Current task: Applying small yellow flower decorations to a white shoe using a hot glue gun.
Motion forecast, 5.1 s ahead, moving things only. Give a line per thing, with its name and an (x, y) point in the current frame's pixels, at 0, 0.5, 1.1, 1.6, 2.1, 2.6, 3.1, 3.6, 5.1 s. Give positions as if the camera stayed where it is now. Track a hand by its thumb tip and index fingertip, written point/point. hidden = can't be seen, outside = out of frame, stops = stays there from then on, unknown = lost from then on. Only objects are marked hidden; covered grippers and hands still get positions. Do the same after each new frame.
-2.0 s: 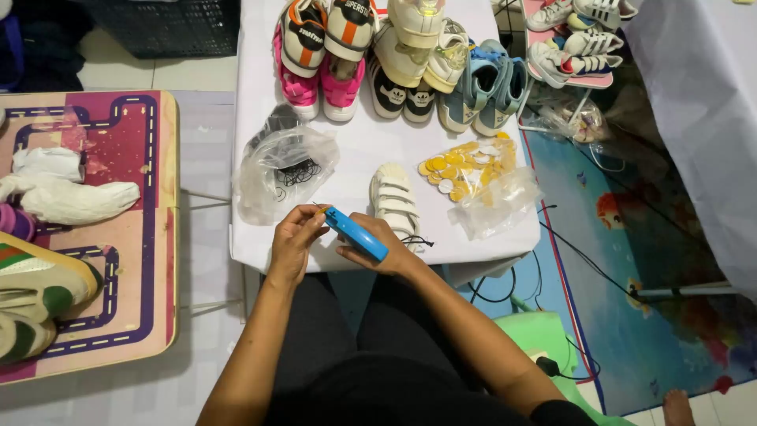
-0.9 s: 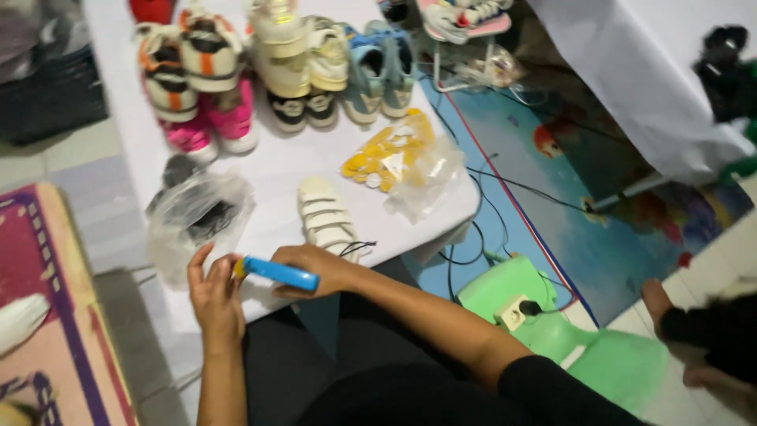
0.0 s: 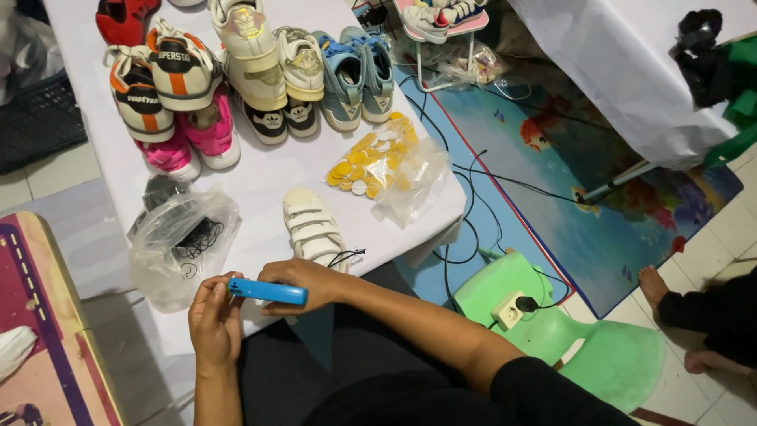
small round yellow tag: (228, 291) hidden hidden (228, 279) (227, 277) (227, 276) (227, 278) stops
left hand: (217, 289)/(224, 281) (226, 291)/(228, 271) (225, 291)/(227, 272) (226, 291)/(233, 274) (226, 286)/(226, 287) (229, 288)/(225, 286) (224, 289)/(222, 287) (221, 289)/(217, 283) (228, 295)/(208, 274)

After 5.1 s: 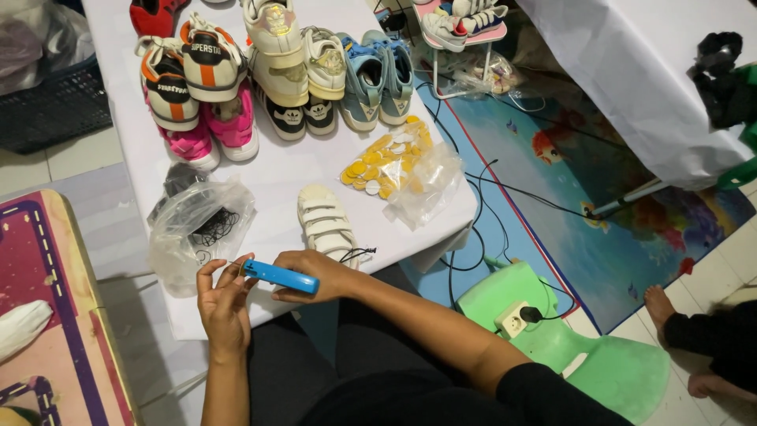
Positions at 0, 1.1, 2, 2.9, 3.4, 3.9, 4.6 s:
small round yellow tag: (241, 270) (239, 270) (241, 271) (242, 271) (246, 264) (242, 269) (259, 273)
left hand: (240, 283)/(221, 261) (231, 275)/(228, 258) (236, 282)/(221, 259) (232, 280)/(219, 260) (242, 282)/(237, 272) stops

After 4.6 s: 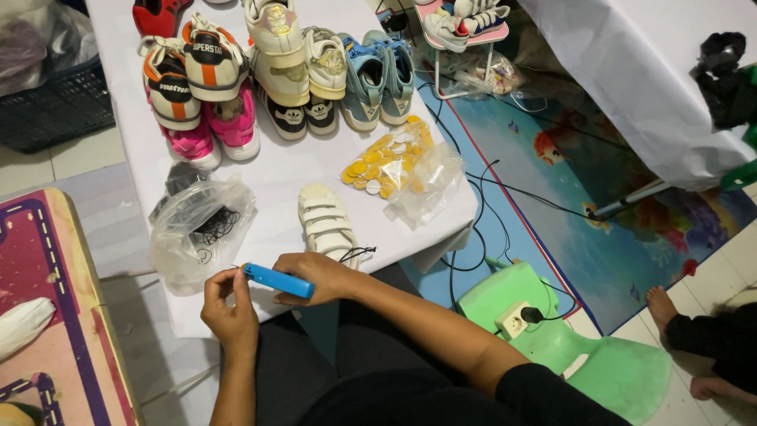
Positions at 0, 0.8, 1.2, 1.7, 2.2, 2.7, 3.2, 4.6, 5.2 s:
blue tagging gun: (278, 280) (288, 293) (289, 304) (283, 305) (332, 259) (367, 213) (349, 211) (320, 220) (320, 220)
small round yellow tag: (260, 271) (277, 275) (283, 279) (286, 277) (284, 280) (282, 284) (284, 283) (271, 285) (274, 287)
white velcro shoe: (328, 225) (328, 225) (328, 225) (328, 225) (328, 225) (328, 225) (326, 258) (307, 249) (307, 249)
left hand: (241, 275)/(238, 273) (269, 276)/(271, 271) (281, 279)/(282, 280) (286, 278)/(286, 279) (281, 278)/(282, 279) (288, 282)/(286, 282) (287, 282)/(287, 280) (269, 287)/(269, 281) (275, 295)/(275, 282)
right hand: (280, 303)/(282, 287) (288, 313)/(290, 289) (289, 322)/(286, 302) (281, 323)/(284, 306) (307, 283)/(299, 269) (351, 227)/(363, 216) (337, 221)/(354, 216) (272, 279)/(256, 270) (282, 282)/(276, 279)

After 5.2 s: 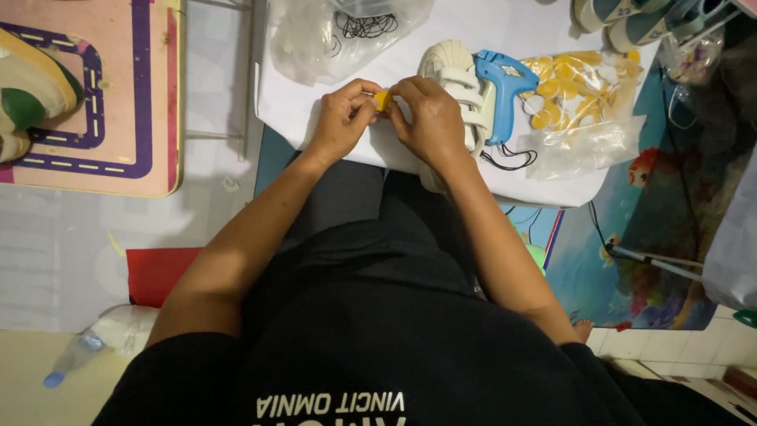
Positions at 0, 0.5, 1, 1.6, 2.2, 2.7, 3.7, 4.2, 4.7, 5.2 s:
small round yellow tag: (381, 101) (383, 102) (385, 105) (381, 105) (383, 103) (384, 87) (389, 89) (390, 88) stops
left hand: (371, 107)/(383, 94) (373, 106)/(376, 97) (379, 110)/(388, 102) (379, 112)/(376, 100) (378, 108)/(374, 100) (377, 96)/(372, 81) (377, 96)/(377, 81) (349, 66)/(347, 43) (339, 39)/(340, 15) (378, 40)/(377, 37)

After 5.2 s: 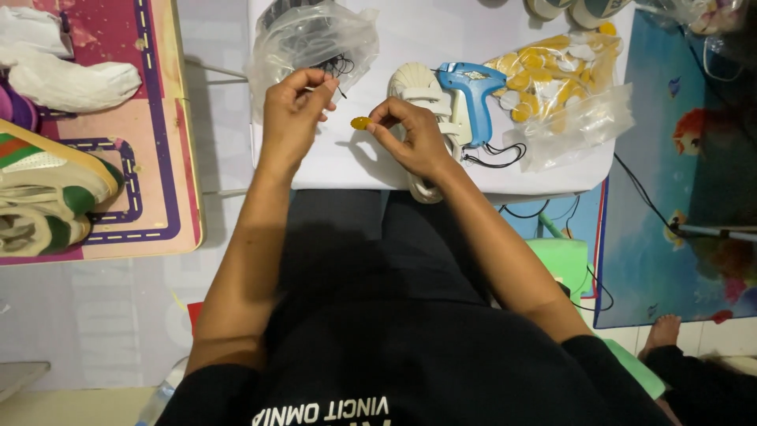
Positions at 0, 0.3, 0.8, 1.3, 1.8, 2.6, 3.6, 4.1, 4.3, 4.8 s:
small round yellow tag: (361, 123) (368, 134) (377, 143) (371, 149) (372, 143) (419, 124) (418, 123) (418, 121) (415, 128) (421, 138)
black string loop: (338, 88) (328, 88) (341, 94) (343, 101) (344, 108) (347, 107) hidden hidden hidden hidden
left hand: (333, 87)/(334, 84) (319, 102)/(330, 103) (338, 131)/(343, 141) (339, 117)/(349, 120) (313, 107)/(320, 108) (336, 132)/(336, 109) (321, 89)/(308, 41) (335, 67)/(329, 82) (334, 80)/(329, 72) (314, 67)/(311, 51)
right hand: (372, 130)/(372, 127) (379, 139)/(379, 137) (381, 140)/(386, 143) (380, 151)/(382, 149) (382, 149)/(384, 147) (430, 121)/(424, 118) (428, 120)/(423, 117) (427, 116)/(421, 114) (424, 125)/(419, 120) (428, 136)/(426, 134)

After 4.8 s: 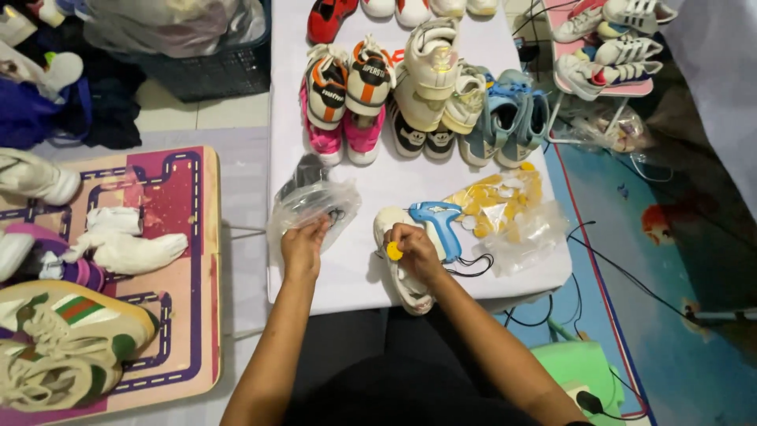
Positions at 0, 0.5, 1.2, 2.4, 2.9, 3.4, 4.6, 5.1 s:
small round yellow tag: (394, 251) (394, 249) (387, 296) (370, 287) (369, 288) (398, 299) (391, 290) hidden
black string loop: hidden hidden hidden (404, 273) (410, 270) hidden (406, 288) hidden
left hand: (315, 223)/(313, 215) (328, 226)/(295, 210) (379, 292)/(396, 279) (366, 285)/(371, 283) (367, 287)/(372, 284) (396, 299)/(401, 297) (385, 291)/(390, 288) (394, 302)/(397, 300)
right hand: (398, 248)/(397, 248) (399, 248)/(397, 246) (396, 295)/(395, 297) (436, 266)/(433, 262) (460, 253)/(458, 246) (409, 284)/(396, 269) (407, 290)/(402, 287) (404, 294)/(399, 290)

